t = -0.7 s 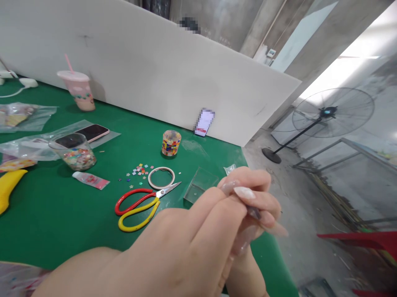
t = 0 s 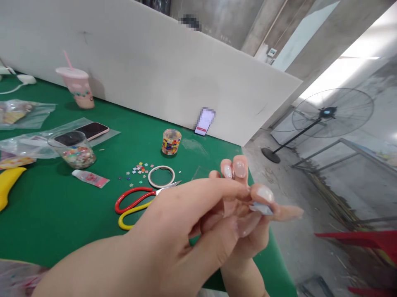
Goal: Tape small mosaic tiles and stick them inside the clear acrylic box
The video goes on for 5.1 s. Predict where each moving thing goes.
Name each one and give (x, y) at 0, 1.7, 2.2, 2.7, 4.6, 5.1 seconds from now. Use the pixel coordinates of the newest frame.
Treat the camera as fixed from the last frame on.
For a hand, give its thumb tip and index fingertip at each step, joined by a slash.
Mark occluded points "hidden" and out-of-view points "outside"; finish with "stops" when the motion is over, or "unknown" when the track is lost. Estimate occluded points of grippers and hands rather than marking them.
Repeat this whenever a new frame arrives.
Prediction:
small pale blue mosaic tile: (263, 209) hidden (217, 212) (211, 207) (249, 220) (265, 204)
small white tape backing strip: hidden hidden hidden hidden (230, 214) (208, 177)
left hand: (232, 211)/(259, 199) (207, 180)/(222, 191) (188, 211)/(209, 212) (186, 215)/(201, 210) (228, 217)/(227, 200) (188, 176)/(196, 183)

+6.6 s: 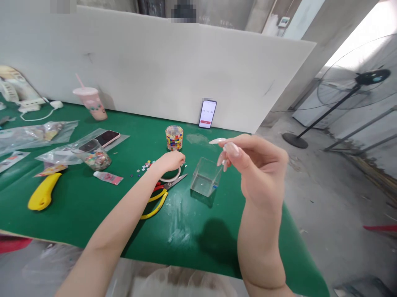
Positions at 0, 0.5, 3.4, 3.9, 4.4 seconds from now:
small pale blue mosaic tile: (236, 145) (230, 140) (203, 189) (200, 185) hidden
small white tape backing strip: (174, 155) (185, 158) hidden hidden hidden
left hand: (187, 166)/(186, 161) (191, 148)/(186, 152) (163, 151)/(205, 190) (190, 161)/(205, 181) (219, 167)/(218, 196)
right hand: (224, 147)/(225, 147) (230, 140)/(222, 139) (200, 185)/(191, 172) (199, 184)/(191, 173) unknown

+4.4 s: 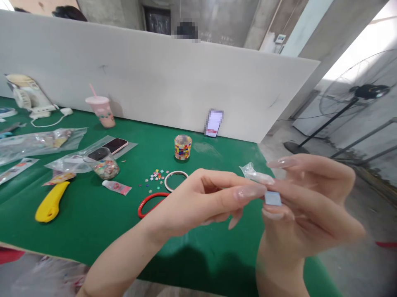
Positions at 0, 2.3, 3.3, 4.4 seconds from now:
left hand: (265, 191)/(267, 222) (241, 178)/(230, 185) (237, 175)/(225, 184) (244, 177)/(235, 175)

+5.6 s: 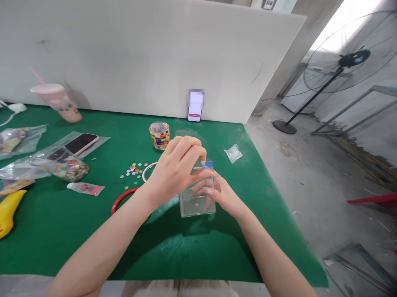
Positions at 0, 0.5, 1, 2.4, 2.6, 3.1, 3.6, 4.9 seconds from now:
clear acrylic box: (198, 192) (198, 193) (198, 196) (195, 198) (195, 201) (199, 203) (199, 201) (192, 175)
left hand: (219, 170)/(203, 163) (217, 169)/(206, 164) (219, 171)/(205, 168) (204, 175)/(196, 185) (205, 181)/(194, 187) (208, 177)/(199, 191) (208, 174)/(196, 185) (137, 151)/(133, 149)
right hand: (199, 190)/(195, 172) (200, 190)/(195, 172) (199, 195)/(194, 171) (195, 198)/(194, 175) (194, 203)/(193, 176) (196, 205)/(194, 175) (197, 200)/(195, 177) (192, 188)/(206, 159)

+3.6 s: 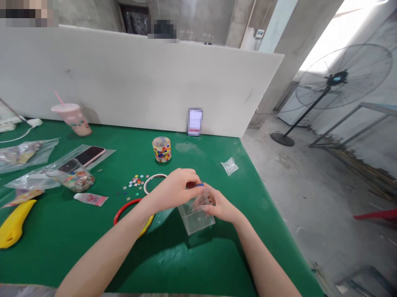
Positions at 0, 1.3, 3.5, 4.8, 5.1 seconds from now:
clear acrylic box: (197, 211) (191, 187) (175, 179) stops
white tape roll: (156, 184) (156, 184) (185, 182) (110, 164) (117, 164)
left hand: (204, 187)/(193, 196) (142, 163)/(138, 161) (188, 189)/(187, 188) (122, 153)/(123, 153) (129, 154)/(129, 154)
right hand: (195, 211)/(194, 189) (191, 200)/(205, 172) (176, 203)/(177, 198) (143, 179)/(148, 173) (144, 179)/(148, 172)

